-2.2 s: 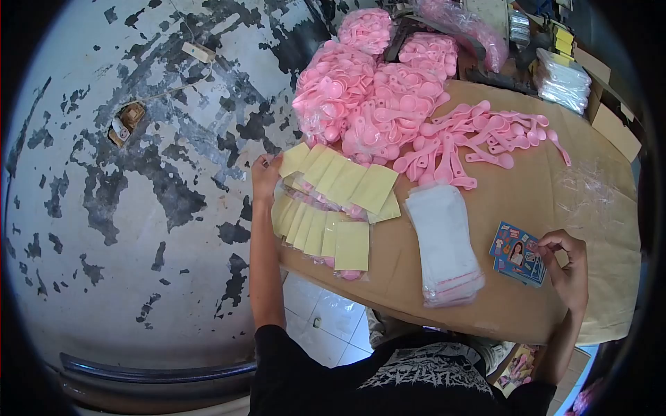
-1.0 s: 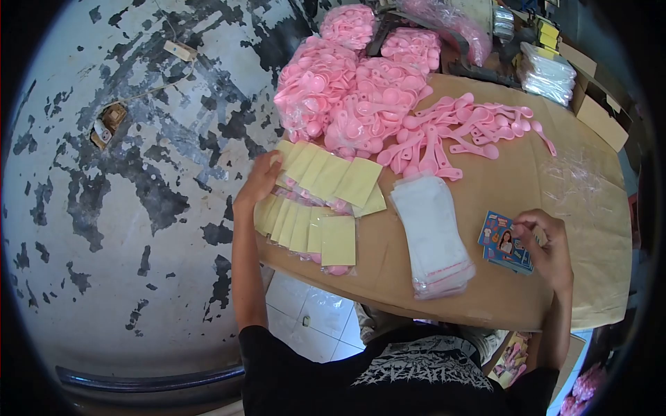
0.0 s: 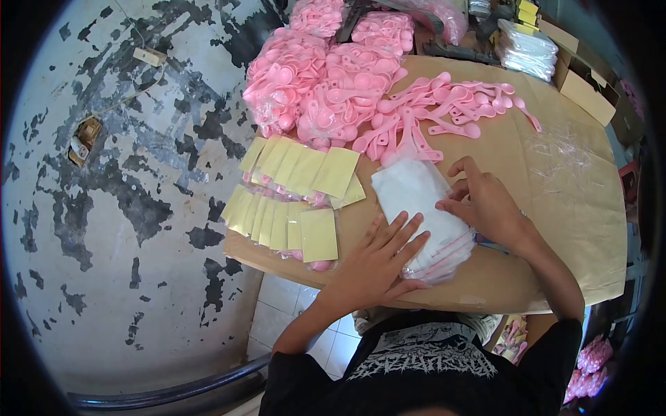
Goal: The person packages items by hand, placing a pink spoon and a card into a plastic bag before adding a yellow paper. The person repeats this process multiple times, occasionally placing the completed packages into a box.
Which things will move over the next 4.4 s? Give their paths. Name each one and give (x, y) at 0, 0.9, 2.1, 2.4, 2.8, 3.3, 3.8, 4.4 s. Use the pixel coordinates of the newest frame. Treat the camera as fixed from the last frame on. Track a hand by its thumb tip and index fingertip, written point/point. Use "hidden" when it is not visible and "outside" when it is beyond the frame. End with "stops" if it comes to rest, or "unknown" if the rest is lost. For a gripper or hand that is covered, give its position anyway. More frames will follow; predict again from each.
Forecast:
clear plastic bag: (420, 216) (436, 219) (428, 237) (416, 228) (410, 228) (440, 232) (441, 224) (442, 274)
blue printed card with yellow back: (494, 225) (494, 225) (502, 218) (514, 201) (479, 215) (448, 237) (434, 225) (416, 272)
left hand: (422, 285)/(426, 234) (424, 288)/(426, 234) (443, 225)/(441, 206) (436, 217)/(433, 202) (432, 215)/(423, 190) (427, 224)/(426, 202) (459, 239)/(459, 215) (466, 297)/(475, 242)
right hand: (448, 202)/(454, 177) (468, 193)/(459, 166) (525, 209)/(524, 199) (543, 205)/(539, 194) (514, 222)/(508, 210) (475, 242)/(472, 235) (464, 250)/(459, 232) (463, 267)/(461, 267)

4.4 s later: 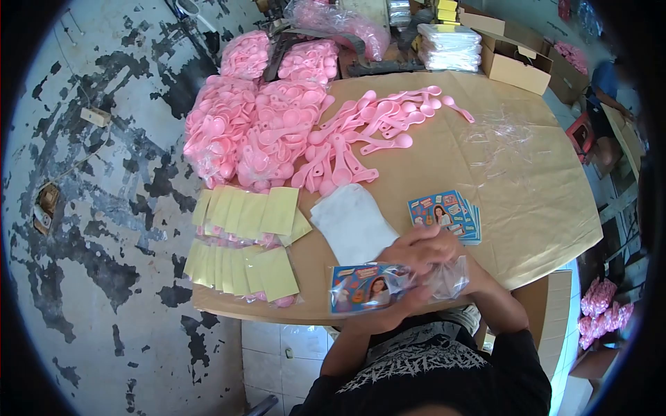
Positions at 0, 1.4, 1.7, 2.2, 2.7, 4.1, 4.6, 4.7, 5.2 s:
clear plastic bag: (390, 285) (326, 266) (333, 270) (357, 275) (358, 281) (396, 251) (423, 256) (419, 251) (437, 250)
blue printed card with yellow back: (369, 288) (297, 272) (305, 277) (327, 286) (338, 287) (411, 265) (427, 287) (426, 281) (441, 272)
pink plastic spoon: (458, 108) (450, 144) (447, 216) (430, 260) (407, 263) (388, 246) (416, 260) (419, 259) (442, 254)
left hand: (422, 299)/(416, 248) (326, 269)/(307, 239) (331, 273)/(307, 242) (357, 281)/(332, 246) (388, 274)/(348, 254) (410, 254)/(394, 218) (417, 261)/(427, 236) (398, 247)/(408, 223) (407, 239)/(409, 212)
right hand: (412, 273)/(412, 273) (443, 147)/(444, 143) (450, 229)/(436, 211) (435, 268)/(446, 247) (415, 274)/(421, 235) (383, 224)/(377, 199) (426, 206)/(418, 186) (428, 210)/(419, 195) (438, 223)/(435, 211)

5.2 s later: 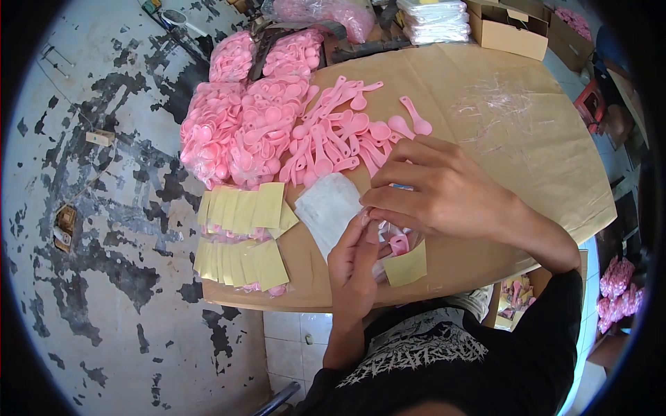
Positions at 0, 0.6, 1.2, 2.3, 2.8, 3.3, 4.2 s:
clear plastic bag: (399, 241) (419, 242) (416, 216) (425, 218) (423, 234) (440, 245) (401, 256)
blue printed card with yellow back: (406, 265) (419, 268) (421, 251) (428, 256) (425, 253) (443, 253) (406, 266)
pink plastic spoon: (400, 246) (418, 250) (422, 233) (428, 231) (423, 222) (439, 227) (395, 242)
left hand: (367, 231)/(372, 201) (406, 235)/(405, 209) (396, 219)/(401, 190) (405, 216)/(422, 194) (400, 216)/(418, 204) (417, 230)/(430, 218) (407, 269)/(389, 252)
right hand: (393, 214)/(390, 201) (421, 208)/(420, 192) (509, 131)/(503, 116) (457, 225)/(445, 200) (438, 222)/(428, 213) (469, 223)/(452, 223) (440, 236)/(435, 220)

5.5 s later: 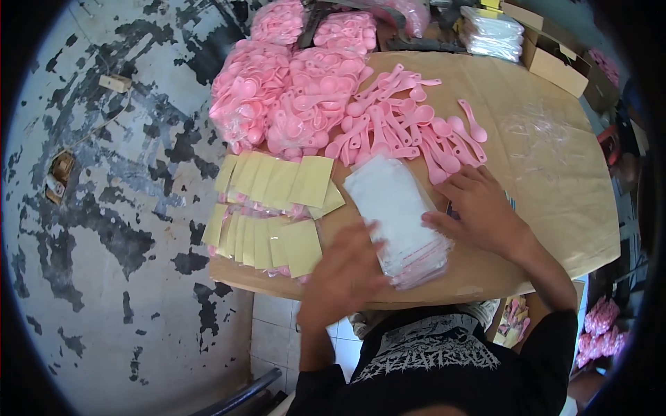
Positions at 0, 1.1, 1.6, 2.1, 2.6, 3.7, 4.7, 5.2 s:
clear plastic bag: (398, 218) (390, 214) (358, 243) (411, 228) (433, 253) (383, 254) (528, 180) (483, 233)
blue printed card with yellow back: hidden (476, 200) (472, 219) (441, 237) (435, 248) (346, 266) (530, 182) (486, 265)
pink plastic spoon: (473, 123) (473, 123) (473, 123) (473, 123) (473, 123) (506, 145) (534, 182) (496, 242)
left hand: (386, 274)/(383, 246) (396, 219)/(395, 192) (409, 225)/(406, 206) (457, 233)/(453, 216) (435, 258)/(430, 200) (413, 265)/(368, 215) (492, 286)/(412, 192) (491, 255)/(496, 228)
right hand: (435, 211)/(443, 193) (494, 201)/(493, 191) (490, 226)/(486, 215) (468, 238)/(463, 231) (463, 249)/(461, 242) (532, 154)/(525, 152) (564, 206)/(573, 200) (502, 213)/(494, 197)

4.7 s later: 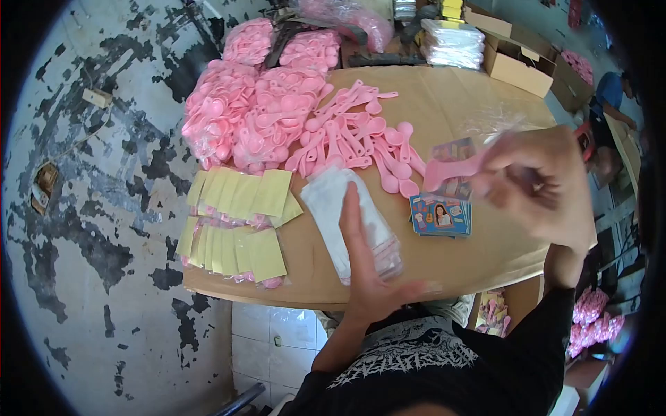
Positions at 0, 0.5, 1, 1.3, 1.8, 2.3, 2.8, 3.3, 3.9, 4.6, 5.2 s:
clear plastic bag: (458, 172) (429, 229) (438, 234) (444, 238) (436, 230) (438, 223) (434, 243) (457, 251) (454, 260) (192, 246) (192, 238)
blue printed card with yellow back: (454, 172) (434, 259) (440, 257) (444, 263) (440, 252) (440, 251) (434, 265) (456, 259) (454, 274) (194, 239) (193, 234)
pink plastic spoon: (454, 170) (442, 234) (454, 229) (454, 239) (446, 225) (447, 220) (441, 228) (462, 228) (312, 259) (178, 270) (184, 264)
left hand: (433, 276)/(347, 193) (436, 249)/(442, 224) (423, 219)/(420, 197) (432, 222)/(431, 196) (415, 208)/(426, 196) (421, 208)/(436, 194) (423, 208)/(434, 192) (446, 230)/(455, 225) (448, 271)/(432, 252) (186, 268)/(181, 261) (195, 252)/(181, 245)
right hand: (491, 189)/(502, 183) (437, 206)/(428, 192) (446, 211)/(443, 193) (450, 207)/(450, 193) (560, 157)/(558, 153) (535, 165)/(527, 159) (449, 233)/(442, 219) (482, 231)/(473, 228) (469, 250)/(467, 231) (441, 210)/(438, 205) (439, 197)/(437, 192)

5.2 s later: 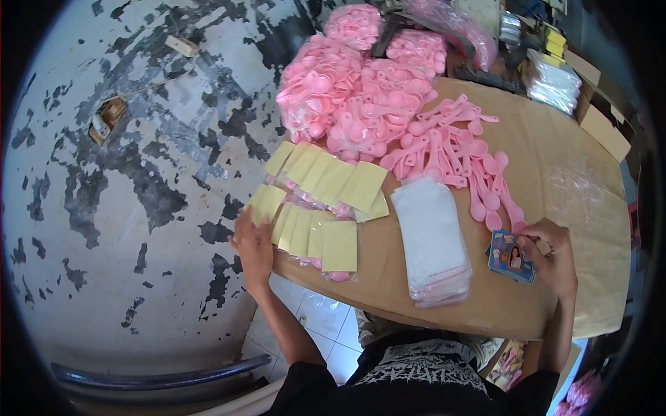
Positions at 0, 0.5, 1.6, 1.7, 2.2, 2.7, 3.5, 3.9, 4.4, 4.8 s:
clear plastic bag: (432, 239) (432, 239) (487, 245) (482, 292) (446, 243) (430, 237) (435, 237) (462, 268) (447, 300) (411, 259)
blue printed card with yellow back: (512, 255) (512, 255) (512, 255) (513, 253) (519, 244) (498, 244) (481, 258) (469, 269) (422, 297) (381, 262)
left hand: (265, 223)/(251, 211) (431, 301)/(435, 267) (448, 302)/(450, 262) (470, 299)/(478, 268) (477, 253)/(471, 229) (455, 234)/(445, 212) (463, 240)/(459, 217) (484, 265)/(479, 217) (473, 322)/(468, 285) (442, 266)/(410, 231)
right hand: (522, 241)/(522, 235) (463, 245)/(473, 239) (516, 239)/(510, 232) (509, 267)/(503, 257) (530, 239)/(535, 229) (504, 257)/(500, 252) (488, 263)/(488, 259) (483, 277)/(478, 267) (470, 306)/(467, 296) (502, 189)/(503, 179)

